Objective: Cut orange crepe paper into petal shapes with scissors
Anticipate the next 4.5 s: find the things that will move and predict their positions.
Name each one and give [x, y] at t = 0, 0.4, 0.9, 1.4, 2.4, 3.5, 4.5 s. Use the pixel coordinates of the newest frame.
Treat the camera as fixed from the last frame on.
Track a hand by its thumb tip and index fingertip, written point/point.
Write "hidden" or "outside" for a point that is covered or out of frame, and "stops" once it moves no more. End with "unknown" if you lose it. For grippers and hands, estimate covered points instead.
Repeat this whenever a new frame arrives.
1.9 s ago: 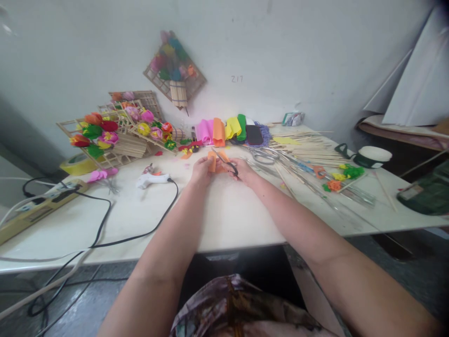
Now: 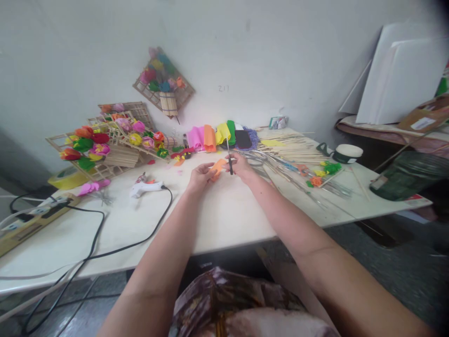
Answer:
black-handled scissors: [229, 159] [237, 153] [233, 158] [231, 159] [224, 170] [223, 170] [226, 167]
orange crepe paper piece: [219, 167] [225, 163] [223, 165] [219, 163] [206, 163] [209, 161] [218, 162]
left hand: [218, 170]/[215, 165] [221, 176]/[218, 173] [220, 169]/[219, 170] [217, 165]/[213, 167] [208, 162]/[206, 166] [206, 163]/[205, 166] [212, 167]/[210, 164]
right hand: [221, 166]/[225, 159] [228, 158]/[234, 153] [225, 161]/[229, 155] [222, 161]/[227, 157] [217, 171]/[222, 176] [216, 172]/[223, 176] [219, 168]/[225, 172]

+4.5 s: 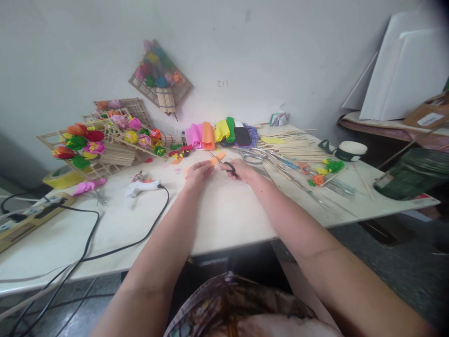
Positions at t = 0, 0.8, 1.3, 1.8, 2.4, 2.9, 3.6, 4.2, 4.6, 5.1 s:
orange crepe paper piece: [216, 160] [218, 163] [221, 168] stops
orange crepe paper strip: [187, 172] [187, 172] hidden hidden [205, 159] [209, 157] [207, 156] [214, 156] [214, 156] [211, 161]
orange crepe paper strip: hidden hidden [205, 169] [204, 167] hidden hidden hidden hidden hidden [187, 174]
left hand: [210, 165]/[209, 162] [215, 169]/[215, 163] [200, 170]/[203, 163] [202, 166]/[201, 163] [203, 162]/[204, 163] [202, 155]/[205, 160] [203, 162]/[200, 160] [210, 163]/[206, 162] [210, 163]/[207, 161] [211, 167]/[205, 159]

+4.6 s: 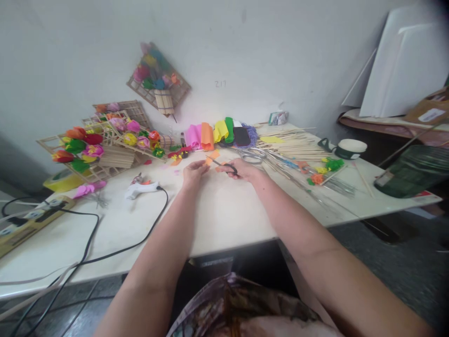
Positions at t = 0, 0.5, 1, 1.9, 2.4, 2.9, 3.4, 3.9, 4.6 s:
orange crepe paper strip: hidden [186, 176] [186, 176] [186, 176] [186, 176] [186, 176] [186, 176] [186, 176] [194, 172]
left hand: [209, 164]/[205, 162] [210, 168]/[204, 160] [209, 168]/[207, 160] [210, 168]/[212, 166] [211, 168]/[213, 166] [206, 169]/[208, 161] [201, 164]/[200, 160] [207, 168]/[208, 163] [190, 174]/[189, 173]
right hand: [219, 168]/[219, 172] [219, 167]/[222, 171] [219, 168]/[224, 171] [219, 167]/[223, 173] [220, 168]/[223, 172] [219, 168]/[227, 172] [220, 168]/[229, 172] [221, 165]/[227, 169] [221, 163]/[223, 168]

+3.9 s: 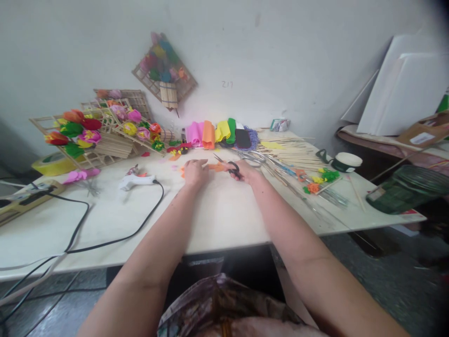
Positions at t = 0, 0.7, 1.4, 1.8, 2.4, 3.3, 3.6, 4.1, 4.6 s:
orange crepe paper strip: [182, 172] [193, 169] [201, 154] [209, 159] [211, 159] [210, 160] [211, 159] stops
left hand: [206, 166]/[207, 161] [188, 170]/[187, 170] [199, 160]/[198, 160] [208, 163]/[205, 166] [208, 164]/[205, 167] [208, 163]/[204, 164] [207, 164]/[202, 160] [207, 163]/[205, 162] [210, 166]/[208, 163]

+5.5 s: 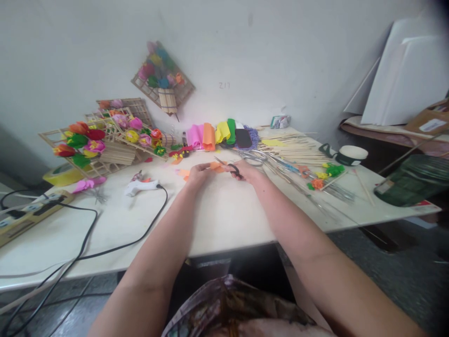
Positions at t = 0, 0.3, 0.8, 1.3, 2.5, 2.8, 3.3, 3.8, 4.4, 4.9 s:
orange crepe paper strip: [184, 173] [184, 173] [184, 173] [194, 173] [204, 159] [206, 159] [209, 159] stops
left hand: [213, 170]/[212, 165] [214, 170]/[214, 164] [191, 173]/[188, 166] [186, 169]/[187, 167] [204, 165]/[200, 167] [206, 164]/[203, 166] stops

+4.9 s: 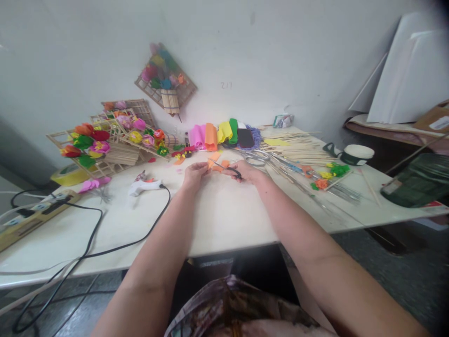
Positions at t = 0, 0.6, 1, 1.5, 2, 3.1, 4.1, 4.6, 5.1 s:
black-handled scissors: [227, 169] [227, 170] [227, 168] [230, 167] [231, 166] [230, 170] [232, 160] [235, 157] [231, 159]
orange crepe paper piece: [220, 169] [220, 169] [220, 169] [220, 169] [220, 169] [220, 169] [223, 168] [226, 163] [219, 160]
left hand: [210, 166]/[206, 165] [213, 169]/[210, 165] [214, 169]/[211, 165] [215, 170]/[215, 167] [213, 168]/[212, 163] [197, 176]/[193, 176] [216, 170]/[219, 170] [221, 165]/[222, 164] [217, 163]/[213, 166]
right hand: [221, 172]/[223, 175] [222, 171]/[226, 175] [222, 169]/[225, 172] [222, 169]/[228, 172] [224, 166]/[230, 170] [222, 173]/[227, 173] [221, 160]/[228, 157] [228, 162]/[231, 153] [224, 164]/[227, 154]

